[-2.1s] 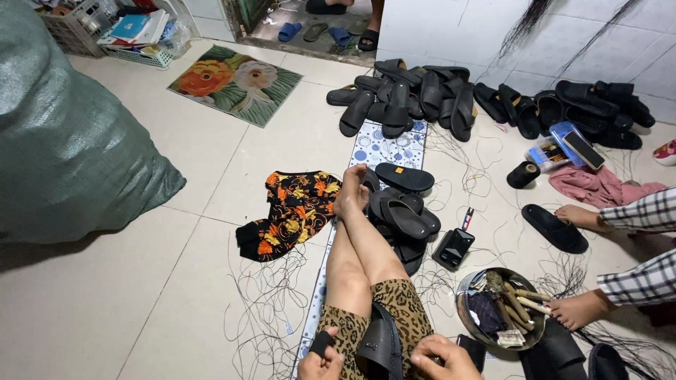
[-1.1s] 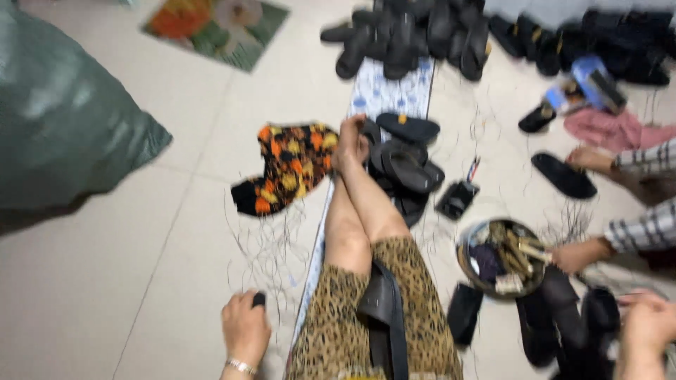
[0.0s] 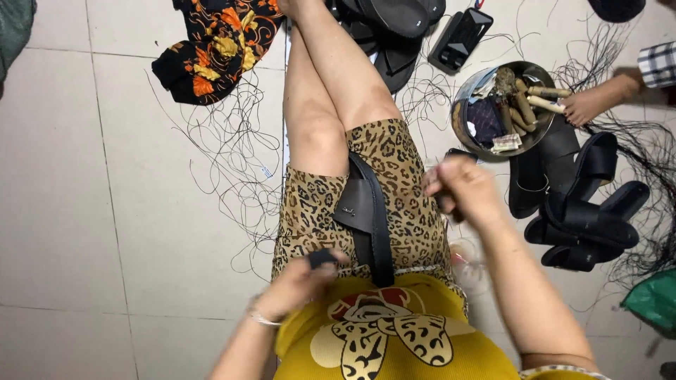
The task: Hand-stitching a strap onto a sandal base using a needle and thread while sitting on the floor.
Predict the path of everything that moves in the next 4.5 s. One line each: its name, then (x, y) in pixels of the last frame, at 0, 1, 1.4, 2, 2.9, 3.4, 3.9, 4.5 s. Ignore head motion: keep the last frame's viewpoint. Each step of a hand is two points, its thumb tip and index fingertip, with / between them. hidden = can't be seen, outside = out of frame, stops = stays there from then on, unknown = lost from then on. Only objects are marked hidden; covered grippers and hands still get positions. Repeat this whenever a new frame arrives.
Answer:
black slide sandal: (367, 214) (368, 211) (366, 214) (361, 219) (356, 195) (353, 192) (358, 199) (369, 212)
stitching awl needle: (444, 196) (400, 215) hidden hidden hidden hidden hidden hidden
left hand: (328, 268)/(328, 272) (380, 249)/(361, 184) (377, 244)/(354, 179) (357, 241)/(359, 233) unknown
right hand: (443, 168)/(442, 176) (413, 226)/(393, 214) (376, 214)/(381, 204) (381, 212)/(384, 203) (384, 209)/(383, 200) (377, 207)/(379, 198) (383, 208)/(387, 198) (399, 207)/(386, 209)

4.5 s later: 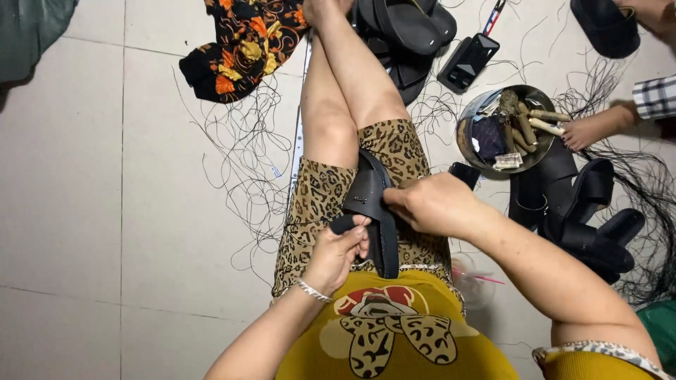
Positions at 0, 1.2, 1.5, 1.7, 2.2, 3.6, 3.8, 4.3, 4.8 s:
stitching awl needle: hidden hidden hidden hidden (409, 214) (404, 208) (412, 204) (434, 193) (458, 181)
left hand: (362, 232)/(365, 223) (329, 232)/(330, 217) (315, 235)/(323, 224) (238, 226)/(244, 212) (382, 273)/(389, 257) (386, 233)/(378, 174) (385, 231)/(377, 174) (358, 245)/(366, 247) (367, 226)/(364, 240)
right hand: (403, 202)/(390, 205) (413, 243)/(409, 248) (416, 203)/(418, 201) (594, 158)/(591, 163) (402, 223)/(397, 200) (425, 214)/(400, 206) (401, 211)/(391, 203) (387, 211)/(390, 202) (482, 204)/(454, 191)

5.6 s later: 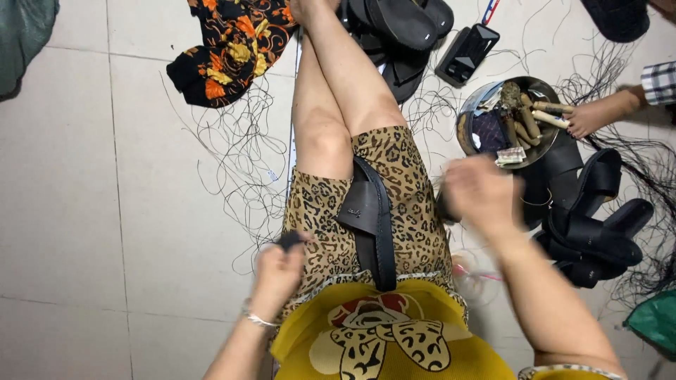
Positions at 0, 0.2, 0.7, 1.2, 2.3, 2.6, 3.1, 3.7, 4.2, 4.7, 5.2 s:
stitching awl needle: (428, 211) (423, 215) (409, 226) hidden (404, 216) hidden hidden hidden (455, 204) hidden hidden
left hand: (298, 251)/(305, 240) (229, 239)/(229, 227) (374, 280)/(377, 245) (354, 274)/(344, 285) (385, 253)/(370, 184) (386, 245)/(368, 180) (345, 261)/(343, 259) (368, 232)/(367, 226) (352, 239)/(348, 252) (311, 246)/(319, 236) (331, 248)/(327, 243)
right hand: (457, 175)/(454, 170) outside/(667, 129) (400, 233)/(394, 213) (424, 175)/(423, 198) (423, 226)/(399, 214) (405, 215)/(391, 205) (392, 214)/(395, 211) (392, 212)/(390, 214) (446, 221)/(436, 201) (408, 205)/(406, 201) (545, 166)/(549, 151)

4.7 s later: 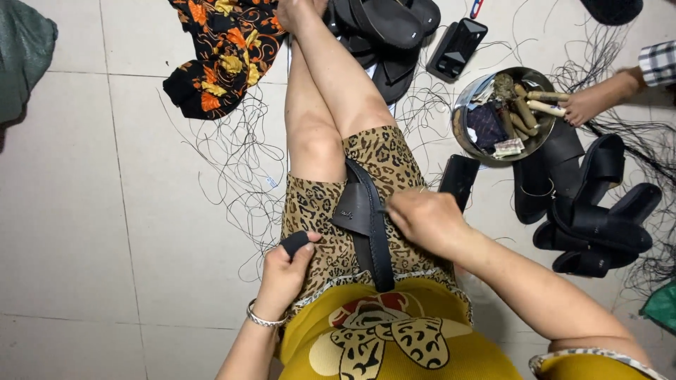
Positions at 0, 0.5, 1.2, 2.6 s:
black smartphone: (457, 182) (457, 182) (457, 182) (490, 190)
left hand: (307, 248)/(314, 238) (324, 249)/(320, 244) (339, 281)/(327, 300) (269, 231)/(261, 220)
right hand: (400, 203)/(398, 198) (537, 155)/(541, 140) (414, 169)/(418, 199) (475, 190)/(512, 180)

